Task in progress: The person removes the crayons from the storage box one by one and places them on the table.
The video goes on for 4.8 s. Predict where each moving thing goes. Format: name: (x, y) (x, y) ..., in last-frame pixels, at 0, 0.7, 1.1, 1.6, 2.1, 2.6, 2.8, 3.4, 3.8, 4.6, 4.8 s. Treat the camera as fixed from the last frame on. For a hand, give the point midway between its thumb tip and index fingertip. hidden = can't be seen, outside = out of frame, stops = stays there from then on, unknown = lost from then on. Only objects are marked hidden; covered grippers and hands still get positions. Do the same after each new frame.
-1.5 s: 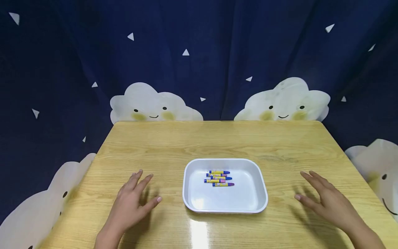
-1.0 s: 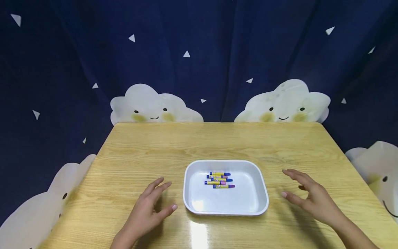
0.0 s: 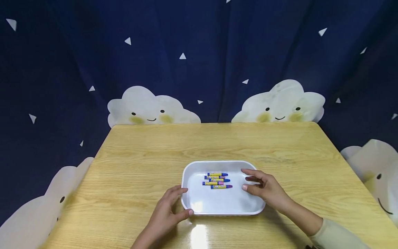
purple crayon with yellow wrapper: (221, 187) (221, 187) (221, 187) (222, 187) (223, 184) (224, 182) (230, 185) (252, 177) (263, 169) (267, 164) (266, 165)
right hand: (244, 179) (229, 180) (227, 185) (227, 188) (229, 184) (231, 182) (236, 185) (259, 176) (271, 168) (273, 163) (271, 163)

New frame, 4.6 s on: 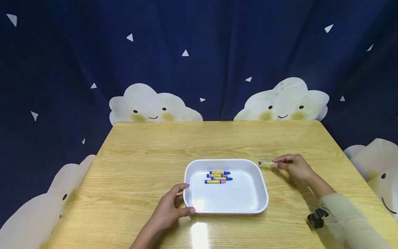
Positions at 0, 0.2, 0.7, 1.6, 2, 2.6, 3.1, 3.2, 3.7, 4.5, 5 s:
blue crayon with yellow wrapper: (222, 178) (222, 178) (222, 178) (222, 178) (222, 178) (222, 178) (222, 178) (222, 178) (222, 179) (219, 179) (230, 178)
right hand: (276, 162) (274, 162) (272, 164) (269, 161) (255, 165) (231, 176) (230, 180) (230, 181) (230, 181) (227, 179) (240, 178)

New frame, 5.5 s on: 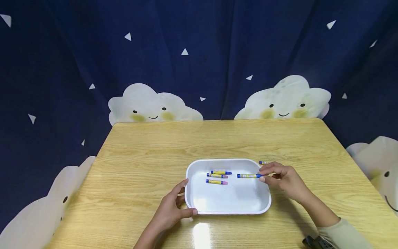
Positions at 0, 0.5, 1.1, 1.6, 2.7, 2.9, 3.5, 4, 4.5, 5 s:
blue crayon with yellow wrapper: (249, 176) (268, 174) (277, 171) stops
right hand: (261, 176) (280, 174) (287, 171) (280, 169) (280, 164) (275, 163) (260, 163) (242, 166) (230, 172) (222, 179)

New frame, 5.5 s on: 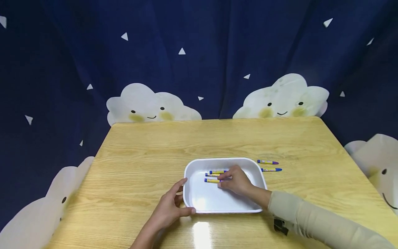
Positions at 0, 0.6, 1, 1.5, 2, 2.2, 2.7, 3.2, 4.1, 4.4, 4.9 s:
pink crayon with yellow wrapper: (215, 181) (215, 179) (215, 184) (222, 182) (231, 182) (237, 180) (254, 176) (271, 174) (274, 179) stops
right hand: (220, 182) (220, 181) (221, 183) (229, 182) (238, 180) (244, 178) (262, 175) (280, 174) (280, 177) stops

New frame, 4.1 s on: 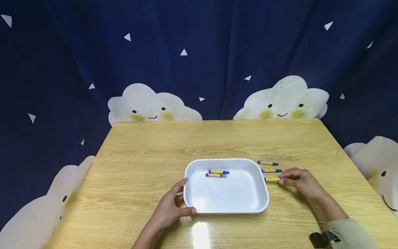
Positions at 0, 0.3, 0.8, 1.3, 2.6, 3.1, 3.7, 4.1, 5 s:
dark blue crayon with yellow wrapper: (219, 172) (219, 172) (219, 172) (219, 172) (219, 172) (219, 172) (218, 175) (219, 180) (227, 178)
right hand: (280, 178) (279, 178) (279, 180) (277, 170) (229, 171) (224, 175) (223, 180) (226, 183) (235, 178)

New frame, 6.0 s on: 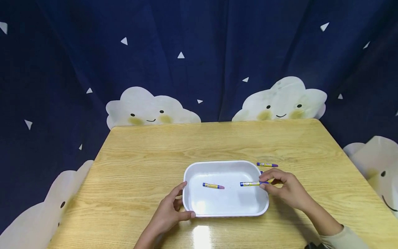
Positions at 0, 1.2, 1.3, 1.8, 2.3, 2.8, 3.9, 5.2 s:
dark blue crayon with yellow wrapper: (253, 184) (281, 187) (281, 188) (278, 190) stops
lavender crayon with yellow wrapper: (213, 186) (213, 186) (213, 186) (213, 186) (213, 186) (213, 186) (211, 186) (227, 189)
right hand: (262, 184) (290, 189) (290, 190) (285, 190) (285, 180) (264, 165) (216, 184) (232, 189)

